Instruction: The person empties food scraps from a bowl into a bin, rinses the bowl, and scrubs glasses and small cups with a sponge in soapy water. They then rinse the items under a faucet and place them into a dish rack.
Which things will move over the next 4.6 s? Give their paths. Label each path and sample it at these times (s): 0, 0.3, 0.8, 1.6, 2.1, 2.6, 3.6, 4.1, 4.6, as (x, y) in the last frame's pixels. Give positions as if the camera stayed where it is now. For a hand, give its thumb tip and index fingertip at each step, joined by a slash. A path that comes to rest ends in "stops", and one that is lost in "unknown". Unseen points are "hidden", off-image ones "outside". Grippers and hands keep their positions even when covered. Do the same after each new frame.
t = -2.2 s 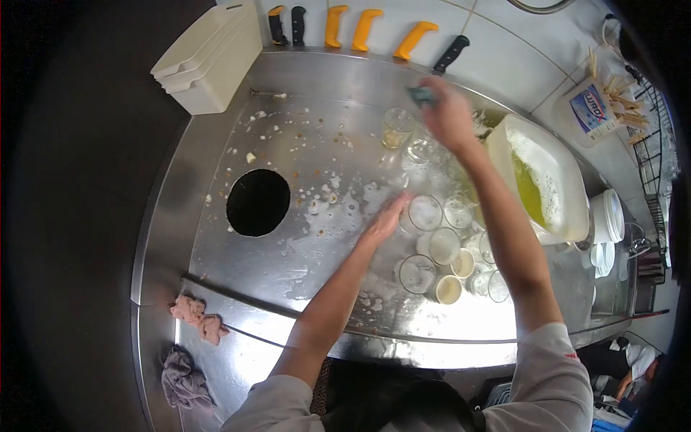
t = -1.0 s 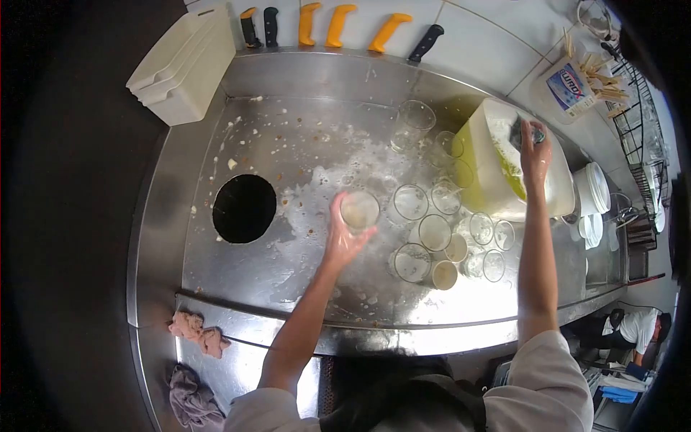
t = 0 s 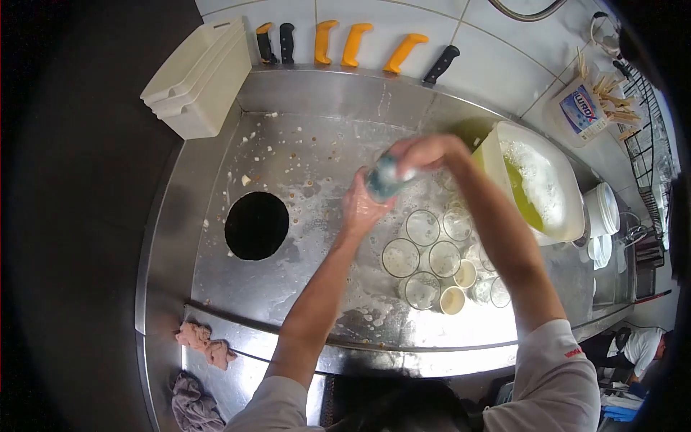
blue-green sponge: (384, 175) (403, 128) (408, 158) (415, 201) (465, 147) (418, 147) (548, 177) stops
tall clear glass: (381, 181) (374, 170) (384, 147) (394, 133) stops
small clear glass: (469, 200) (469, 200) (469, 200) (425, 202) (442, 195) (466, 209) stops
small clear glass: (459, 171) (459, 171) (459, 171) (459, 171) (434, 177) (405, 184) (403, 214) (392, 238) (392, 238)
bunch of clear glasses: hidden hidden (497, 268) (497, 268) (497, 268) (497, 268) (497, 268) (497, 264) (489, 287)
left hand: (398, 196)/(367, 168) (370, 171)/(389, 170) (380, 180)/(365, 159) (438, 205)/(430, 188) (435, 213)/(433, 179) (416, 172)/(418, 175) (398, 229)/(418, 211) (424, 291)/(421, 260) (408, 293)/(421, 278)
right hand: (396, 178)/(390, 175) (394, 111)/(396, 122) (499, 199)/(499, 190) (424, 187)/(430, 187) (454, 150)/(469, 150) (411, 143)/(413, 154) (516, 285)/(520, 266) (501, 274)/(498, 267) (498, 296)/(491, 290)

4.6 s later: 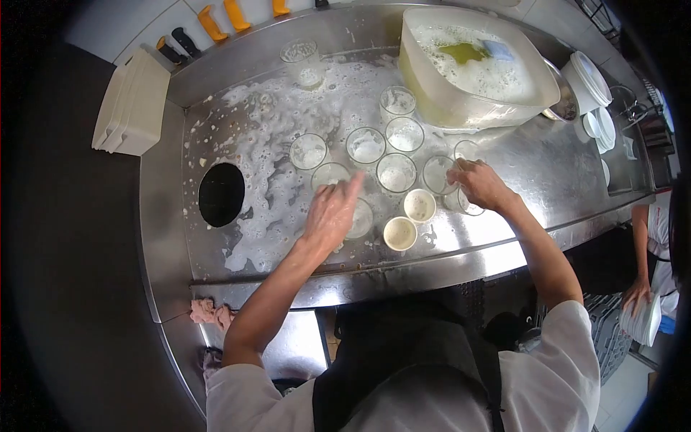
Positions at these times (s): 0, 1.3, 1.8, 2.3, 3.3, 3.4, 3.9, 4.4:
bunch of clear glasses: (343, 200) (434, 153) (539, 161) (572, 158) (628, 157) (633, 161) (628, 165) (650, 155)
bunch of clear glasses: (459, 178) (530, 167) (558, 169) (579, 163) (625, 174) (628, 178) (628, 182) (651, 167)
left hand: (347, 202)/(355, 183) (434, 162)/(426, 144) (537, 166)/(534, 151) (571, 165)/(569, 155) (628, 165)/(627, 155) (633, 168)/(633, 158) (628, 168)/(627, 161) (650, 158)/(650, 154)
right hand: (466, 184)/(455, 179) (543, 180)/(544, 169) (572, 183)/(575, 172) (591, 175)/(593, 166) (634, 183)/(636, 177) (637, 186)/(638, 180) (636, 188)/(637, 184) (655, 176)/(656, 171)

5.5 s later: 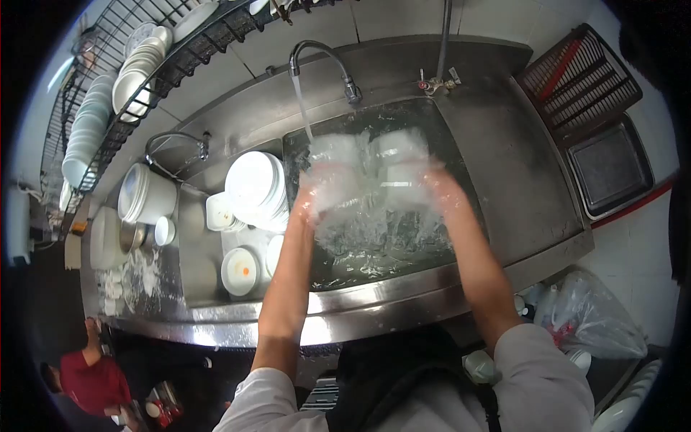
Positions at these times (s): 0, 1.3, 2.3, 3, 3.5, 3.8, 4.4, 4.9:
bunch of clear glasses: (337, 173) (322, 191) (332, 213) (255, 413) outside outside outside outside
bunch of clear glasses: (399, 170) (428, 179) (414, 194) (264, 318) outside outside outside outside
left hand: (325, 169)/(337, 165) (326, 192)/(324, 183) (344, 224)/(341, 216) outside/(253, 427) outside outside outside outside
right hand: (416, 166)/(406, 160) (439, 167)/(426, 161) (417, 192)/(412, 188) (278, 295)/(257, 296) outside outside outside outside

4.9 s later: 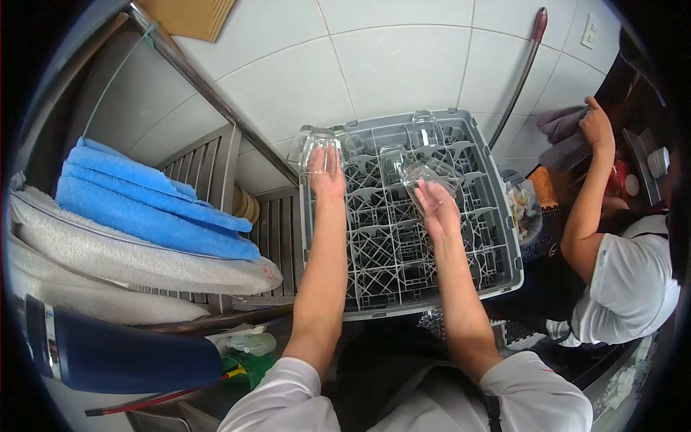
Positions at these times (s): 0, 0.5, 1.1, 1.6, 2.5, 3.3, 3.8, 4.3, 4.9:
bunch of clear glasses: (327, 151) (344, 170) (341, 173) (340, 202) (348, 183) stops
bunch of clear glasses: (419, 171) (400, 116) (400, 140) (412, 149) stops
left hand: (319, 150)/(314, 149) (337, 173)/(336, 169) (344, 175)/(341, 173) (338, 217)/(340, 209) (341, 238)/(312, 226) (338, 130)/(321, 122) (336, 129)/(323, 121) (371, 202)/(363, 177) outside
right hand: (431, 186)/(434, 182) (399, 118)/(389, 118) (435, 139)/(432, 135) (443, 181)/(444, 153) (361, 224)/(383, 204) (442, 168)/(461, 148) (359, 127)/(348, 110) (225, 134)/(227, 173) outside

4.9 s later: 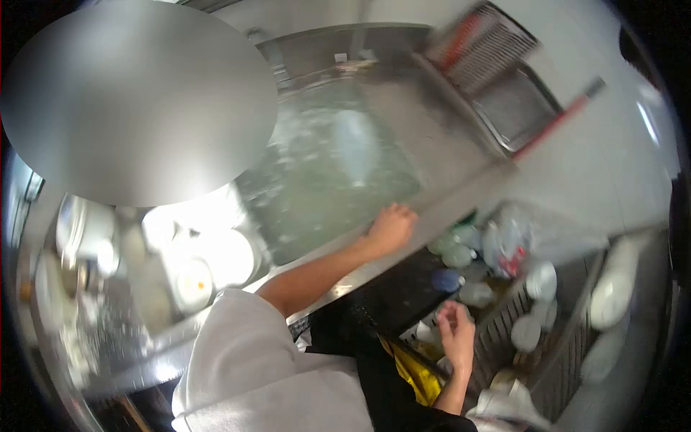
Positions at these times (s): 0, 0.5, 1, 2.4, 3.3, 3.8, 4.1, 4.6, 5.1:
left hand: (408, 237)/(413, 227) (290, 246)/(288, 244) (296, 246)/(292, 245) (245, 431)/(237, 430) outside outside (437, 377)/(440, 369) (371, 229)/(373, 217) (355, 236)/(345, 230)
right hand: (441, 319)/(447, 308) (389, 223)/(385, 215) (379, 209)/(377, 206) (200, 391)/(198, 388) outside outside outside outside outside

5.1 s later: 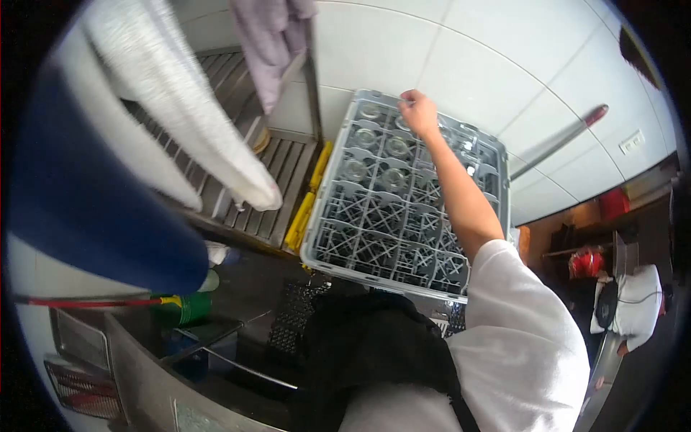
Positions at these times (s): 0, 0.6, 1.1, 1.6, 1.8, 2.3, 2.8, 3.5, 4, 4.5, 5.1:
pair of small white cups: hidden hidden hidden hidden hidden hidden hidden (565, 421) (565, 421) (564, 422) outside
left hand: (242, 421)/(246, 425) (256, 424)/(258, 428) (246, 417)/(246, 422) (229, 404)/(227, 411) (229, 402)/(227, 409) (217, 404)/(213, 410) (276, 298)/(266, 291) (483, 321)/(479, 321) (576, 407)/(576, 407) (564, 424)/(563, 424) outside
right hand: (403, 102)/(409, 96) (428, 130)/(442, 111) (451, 109)/(460, 106) (465, 140)/(487, 135) (463, 175)/(482, 176) (427, 162)/(450, 162) (492, 235)/(494, 235) (532, 422)/(531, 421) outside outside outside

